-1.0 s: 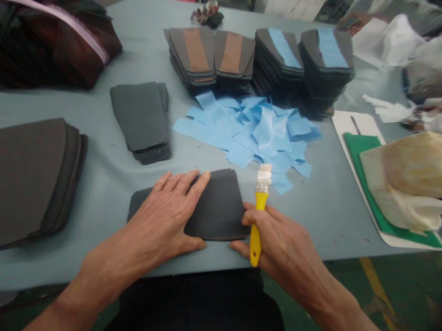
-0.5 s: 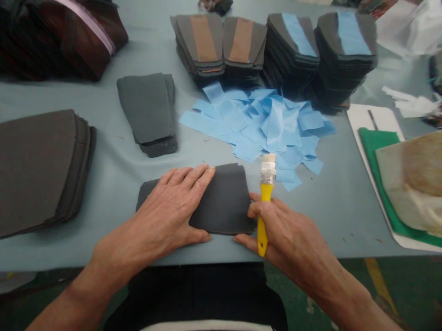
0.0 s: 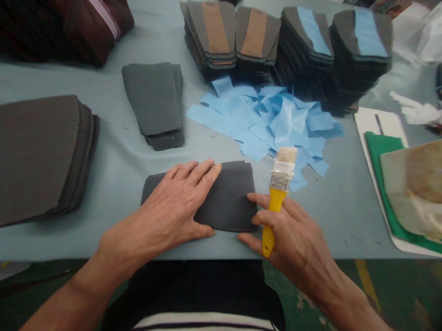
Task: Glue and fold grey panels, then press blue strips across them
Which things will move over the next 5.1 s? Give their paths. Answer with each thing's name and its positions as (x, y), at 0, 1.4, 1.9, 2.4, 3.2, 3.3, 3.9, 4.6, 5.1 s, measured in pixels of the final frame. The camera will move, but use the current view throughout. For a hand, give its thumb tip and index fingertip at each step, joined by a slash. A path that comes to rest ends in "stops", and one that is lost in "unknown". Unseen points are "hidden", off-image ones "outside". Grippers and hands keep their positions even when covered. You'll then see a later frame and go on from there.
yellow-handled glue brush: (276, 198) (274, 191) hidden hidden (63, 68) (62, 71) (35, 95) (36, 74) (56, 94)
left hand: (206, 226)/(218, 168) (202, 233)/(201, 210) (184, 227)/(182, 217) outside/(10, 154) (22, 170)/(32, 150) (23, 170)/(31, 150) (27, 170)/(37, 152) (24, 169)/(40, 154) (27, 168)/(36, 153)
right hand: (242, 228)/(255, 225) (245, 222)/(247, 211) unknown

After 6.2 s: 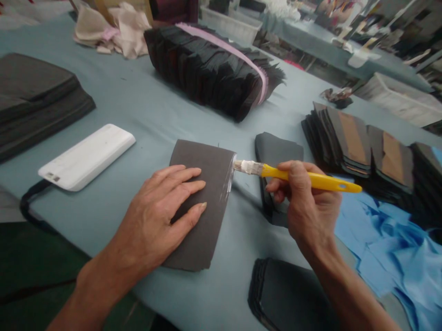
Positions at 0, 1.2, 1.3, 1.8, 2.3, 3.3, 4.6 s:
yellow-handled glue brush: (294, 177) (307, 312) outside (287, 269) (286, 253) (297, 292) (248, 182)
left hand: (202, 203)/(204, 187) (203, 204)/(205, 186) (203, 204)/(206, 186) (203, 203)/(205, 185) (201, 203)/(204, 187) (203, 203)/(205, 186) (229, 254)/(214, 207)
right hand: (288, 155)/(276, 169) (274, 278)/(260, 296) (275, 305)/(263, 328) (281, 241)/(264, 260) (281, 219)/(263, 244) (283, 258)/(264, 278) (270, 169)/(256, 185)

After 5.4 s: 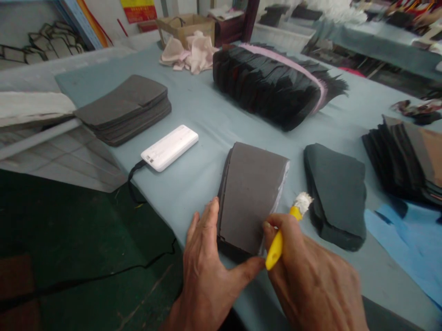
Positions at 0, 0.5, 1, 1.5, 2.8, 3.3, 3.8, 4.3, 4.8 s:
yellow-handled glue brush: (287, 230) (279, 226) (301, 219) (327, 211) (286, 228) (294, 215) (278, 200) (276, 171) (268, 147)
left hand: (247, 247)/(218, 202) (254, 249)/(216, 204) (278, 275)/(267, 218) (303, 259)/(291, 215) (292, 236)/(292, 206) (290, 232)/(291, 209) unknown

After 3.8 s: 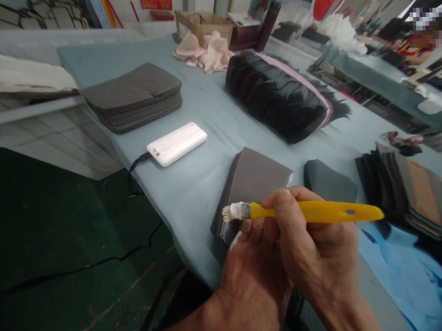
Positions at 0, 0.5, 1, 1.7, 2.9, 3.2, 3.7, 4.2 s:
yellow-handled glue brush: (298, 211) (293, 182) (285, 158) (280, 123) (381, 179) outside hidden hidden
right hand: (274, 188)/(265, 221) (273, 163)/(264, 185) (275, 141)/(265, 166) (274, 108)/(266, 131) (403, 152)/(350, 167) outside unknown

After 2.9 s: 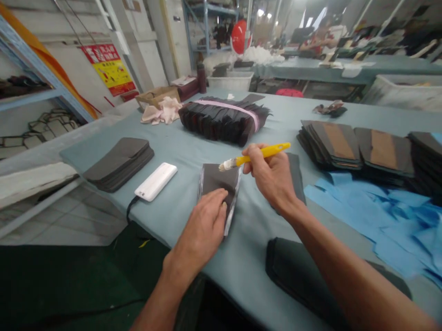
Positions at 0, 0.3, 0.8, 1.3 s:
yellow-handled glue brush: (254, 156) (298, 161) (373, 217) hidden
left hand: (224, 204)/(228, 193) (224, 226)/(226, 204) (217, 236)/(223, 211) (217, 231)/(220, 218)
right hand: (248, 142)/(242, 156) (282, 142)/(272, 160) (376, 192)/(349, 208) unknown

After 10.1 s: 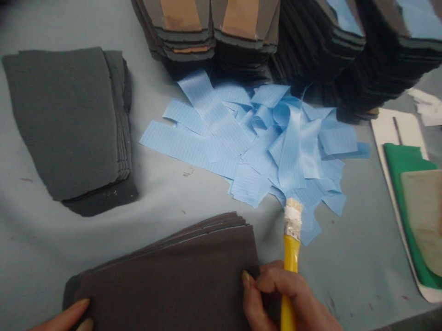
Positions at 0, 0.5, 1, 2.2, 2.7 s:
yellow-handled glue brush: hidden (289, 270) (289, 279) (261, 278) (261, 281)
brown-grey fabric panel: hidden (175, 291) (179, 296) (168, 317) (165, 320)

